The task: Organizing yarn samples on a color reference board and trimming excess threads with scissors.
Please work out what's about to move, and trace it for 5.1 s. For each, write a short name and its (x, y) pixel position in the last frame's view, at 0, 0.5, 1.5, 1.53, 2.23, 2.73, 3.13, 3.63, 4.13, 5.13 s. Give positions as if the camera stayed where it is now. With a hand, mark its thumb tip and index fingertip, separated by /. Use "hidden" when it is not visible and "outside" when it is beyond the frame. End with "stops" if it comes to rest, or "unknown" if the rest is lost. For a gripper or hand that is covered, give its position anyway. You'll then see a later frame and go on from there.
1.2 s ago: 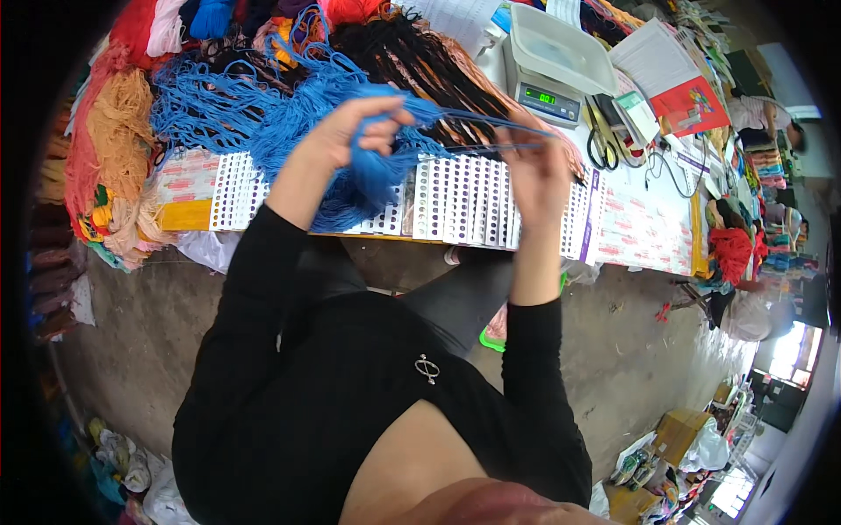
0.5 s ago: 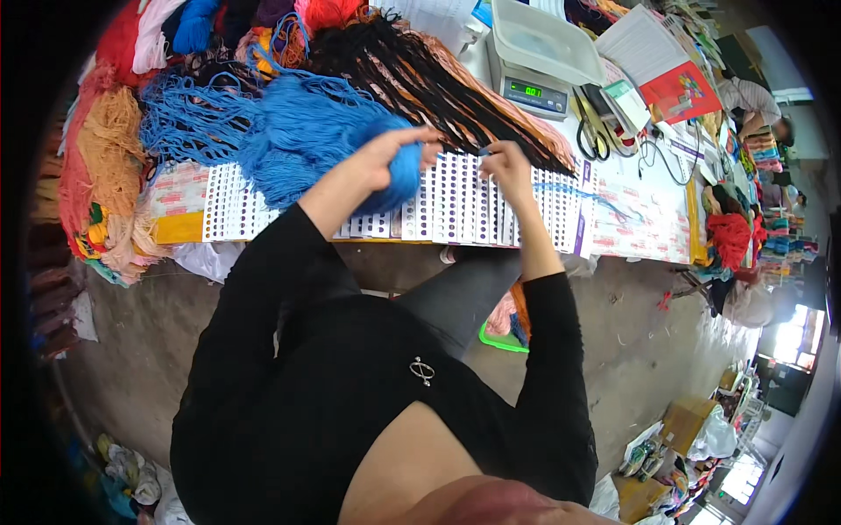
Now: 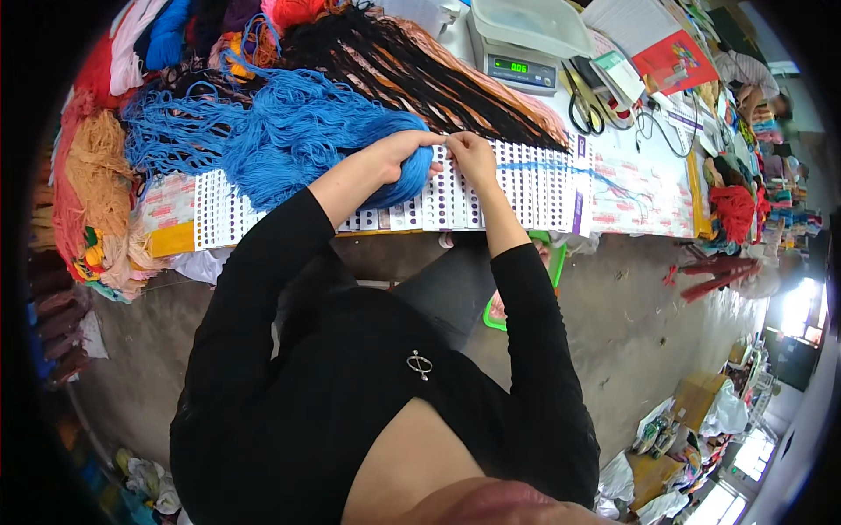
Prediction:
large blue yarn skein: (322, 142) (321, 139) (323, 141) (323, 137) (294, 142) (295, 145) (300, 145) (254, 135) (326, 142) (318, 132)
blue yarn strand: (532, 167) (534, 168) (408, 116) (408, 119) hidden hidden hidden hidden hidden hidden
blue yarn strand: hidden hidden hidden hidden hidden (409, 126) (436, 115) (497, 142) (535, 163) (438, 125)
left hand: (445, 138)/(440, 150) (440, 139)/(440, 149) (364, 80)/(368, 82) (342, 69)/(349, 70) (393, 114)/(410, 115) (378, 103)/(400, 109) (352, 97)/(353, 110) (238, 78)/(262, 55) (449, 141)/(450, 152) (407, 86)/(428, 76)
right hand: (451, 140)/(448, 145) (453, 140)/(451, 143) (437, 152)/(451, 144) (438, 152)/(452, 144) (409, 138)/(408, 134) (429, 132)/(420, 140) (505, 124)/(496, 122) (655, 146)/(651, 141) (461, 145)/(459, 150) (459, 148)/(463, 150)

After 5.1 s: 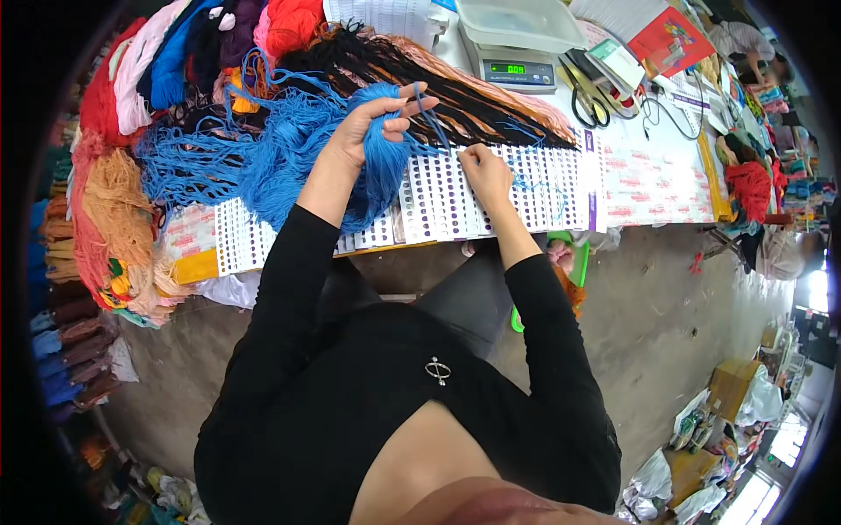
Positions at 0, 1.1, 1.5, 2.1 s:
large blue yarn skein: (322, 155) (331, 147) (327, 146) (252, 159)
blue yarn strand: (440, 135) (394, 106) (409, 134) hidden
left hand: (401, 101)/(422, 89) (323, 63)/(333, 52) (337, 83)/(358, 91) (196, 118)/(214, 110)
right hand: (465, 155)/(469, 157) (455, 161)/(465, 151) (456, 152)/(465, 146) (476, 137)/(473, 133)

